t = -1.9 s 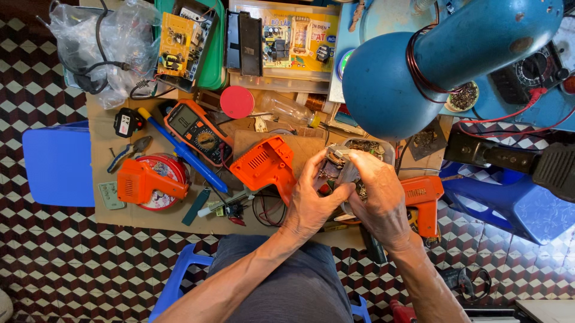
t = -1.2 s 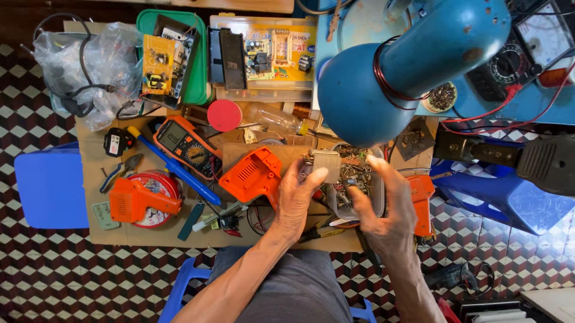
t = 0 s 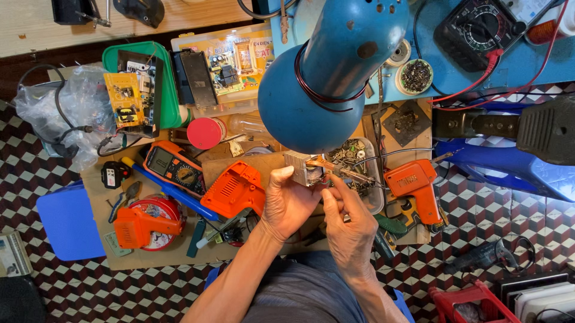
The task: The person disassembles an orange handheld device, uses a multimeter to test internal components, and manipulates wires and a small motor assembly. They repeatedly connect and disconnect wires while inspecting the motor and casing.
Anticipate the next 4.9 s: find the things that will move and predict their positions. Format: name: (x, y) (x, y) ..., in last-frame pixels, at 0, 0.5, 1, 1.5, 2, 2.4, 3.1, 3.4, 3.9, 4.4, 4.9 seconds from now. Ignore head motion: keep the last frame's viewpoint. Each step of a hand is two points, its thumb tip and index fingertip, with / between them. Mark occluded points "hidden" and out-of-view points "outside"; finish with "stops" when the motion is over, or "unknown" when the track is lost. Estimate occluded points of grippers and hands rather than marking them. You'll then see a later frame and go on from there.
left hand: (289, 167)/(308, 154) (288, 169)/(310, 153) (286, 168)/(307, 154) (287, 168)/(308, 154) (286, 166)/(305, 155) (285, 164)/(307, 155) (284, 160)/(306, 159) (285, 159)/(306, 157) (285, 162)/(308, 153) (281, 171)/(307, 154) (277, 170)/(301, 154)
right hand: (325, 195)/(330, 175) (322, 197)/(327, 175) (321, 198)/(326, 177) (322, 198)/(326, 176) (320, 199)/(324, 177) (318, 198)/(322, 176) (316, 194)/(321, 170) (317, 194)/(322, 170) (316, 196)/(322, 171) (317, 199)/(321, 180) (316, 203)/(321, 183)

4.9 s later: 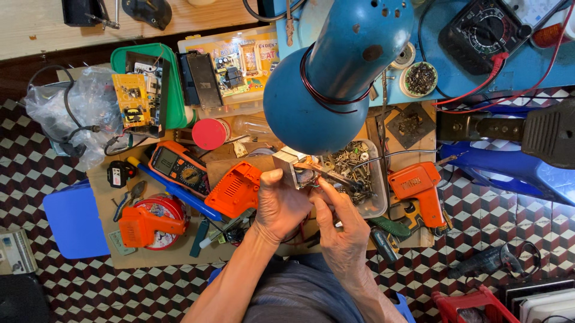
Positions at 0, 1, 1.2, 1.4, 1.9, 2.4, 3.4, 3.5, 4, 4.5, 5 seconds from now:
metal transformer/motor assembly with coil and wires: (297, 170) (304, 164) (310, 172) (313, 172) (315, 174) (319, 176) (319, 183) (319, 183) (319, 182) (314, 182) (314, 183)
left hand: (279, 171)/(303, 155) (284, 159)/(305, 157) (293, 159)/(316, 160) (297, 159)/(319, 159) (298, 165)/(322, 166) (302, 170)/(325, 172) (305, 172)/(324, 173) (305, 172)/(324, 174) (303, 172)/(325, 173) (299, 173)/(323, 174) (300, 171)/(320, 172)
right hand: (318, 204)/(322, 183) (345, 193)/(349, 190) (336, 199)/(356, 165) (330, 196)/(352, 158) (322, 197)/(336, 176) (325, 199)/(335, 184) (317, 208)/(330, 193) (317, 209)/(330, 193) (320, 206)/(336, 188) (317, 212)/(330, 195) (315, 211)/(330, 195)

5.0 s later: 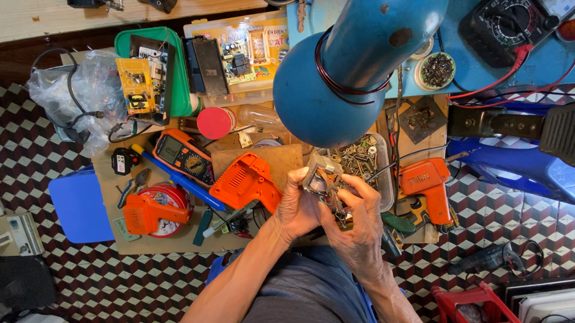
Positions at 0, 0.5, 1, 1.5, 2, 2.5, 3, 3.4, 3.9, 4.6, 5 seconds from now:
metal transformer/motor assembly with coil and wires: (322, 178) (324, 175) (326, 177) (325, 176) (321, 175) (319, 182) (322, 200) (331, 203) (350, 201) (331, 173) (336, 179)
left hand: (308, 166)/(328, 167) (306, 165)/(326, 165) (307, 166)/(329, 163) (308, 169)/(331, 165) (305, 172)/(324, 169) (303, 181)/(321, 176) (315, 201)/(321, 184) (358, 214)/(320, 187) (352, 241)/(337, 176) (335, 195)/(321, 163) (338, 196)/(323, 168)
right hand: (322, 207)/(338, 191) (323, 201)/(339, 186) (326, 202)/(339, 188) (326, 205)/(335, 189) (330, 201)/(338, 189) (331, 209)/(338, 197) (335, 238)/(351, 217) (353, 217)/(349, 185) (355, 226)/(346, 184) (337, 195)/(351, 159) (338, 205)/(353, 174)

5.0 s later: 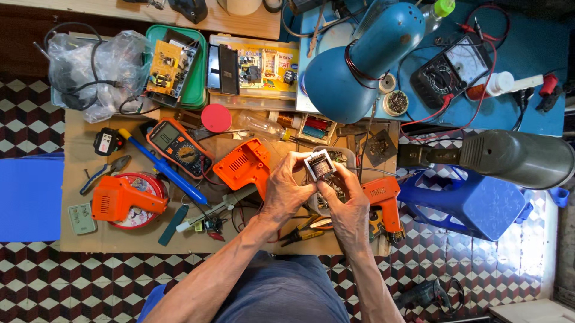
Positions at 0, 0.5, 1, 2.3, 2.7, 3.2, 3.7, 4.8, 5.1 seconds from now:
left hand: (320, 181)/(311, 158) (323, 185)/(312, 160) (322, 184)/(311, 159) (320, 182)/(310, 159) (319, 182)/(310, 158) (319, 184)/(311, 160) (325, 184)/(313, 158) (318, 165)/(320, 146) (313, 165)/(324, 157)
right hand: (321, 185)/(333, 163) (327, 190)/(339, 165) (324, 189)/(338, 164) (323, 189)/(334, 166) (334, 184)/(333, 166) (334, 188)/(335, 170) (339, 186)/(340, 166) (337, 165)/(328, 150) (334, 165)/(323, 154)

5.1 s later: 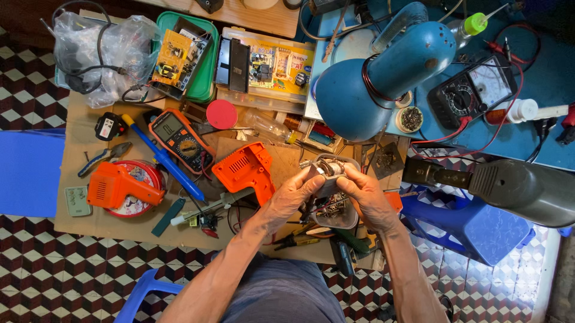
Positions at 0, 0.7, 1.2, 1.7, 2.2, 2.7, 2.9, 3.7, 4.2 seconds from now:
metal transformer/motor assembly with coil and wires: (328, 175) (322, 174) (323, 182) (323, 181) (322, 182) (323, 185) stops
left hand: (320, 180)/(331, 170) (324, 190)/(320, 162) (326, 200)/(320, 171) (327, 200)/(320, 171) (328, 200)/(320, 172) (329, 203)/(322, 173) (328, 206)/(323, 174) (328, 193)/(330, 167) (339, 202)/(330, 168)
right hand: (340, 179)/(330, 166) (340, 175)/(336, 157) (336, 169)/(329, 165) (338, 169)/(331, 166) (339, 172)/(330, 167) (340, 178)/(328, 167) (343, 173)/(332, 168) (346, 171)/(339, 172) (347, 176)/(338, 177)

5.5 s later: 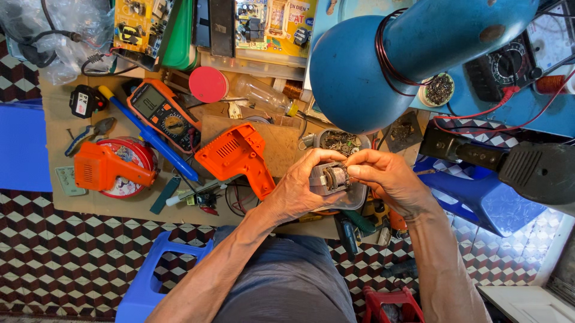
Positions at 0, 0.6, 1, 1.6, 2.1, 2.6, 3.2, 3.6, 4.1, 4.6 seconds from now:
metal transformer/motor assembly with coil and wires: (329, 179) (328, 179) (332, 178) (325, 166) (325, 170) (327, 171) (319, 166) (311, 155) (318, 163) (325, 160)
left hand: (342, 198)/(340, 157) (342, 199)/(342, 161) (344, 195)/(344, 160) (339, 175)/(329, 143) (337, 178)/(331, 146) (336, 183)/(333, 148) (337, 179)/(322, 143) (321, 164)/(322, 143) (317, 173)/(333, 138) (326, 159)/(324, 149)
right hand: (353, 170)/(346, 166) (355, 172)/(346, 170) (358, 170)/(348, 170) (345, 153)/(340, 149) (347, 156)/(340, 158) (347, 157)/(340, 158) (349, 146)/(339, 152) (323, 188)/(337, 142) (317, 183)/(323, 153) (312, 169)/(335, 156)

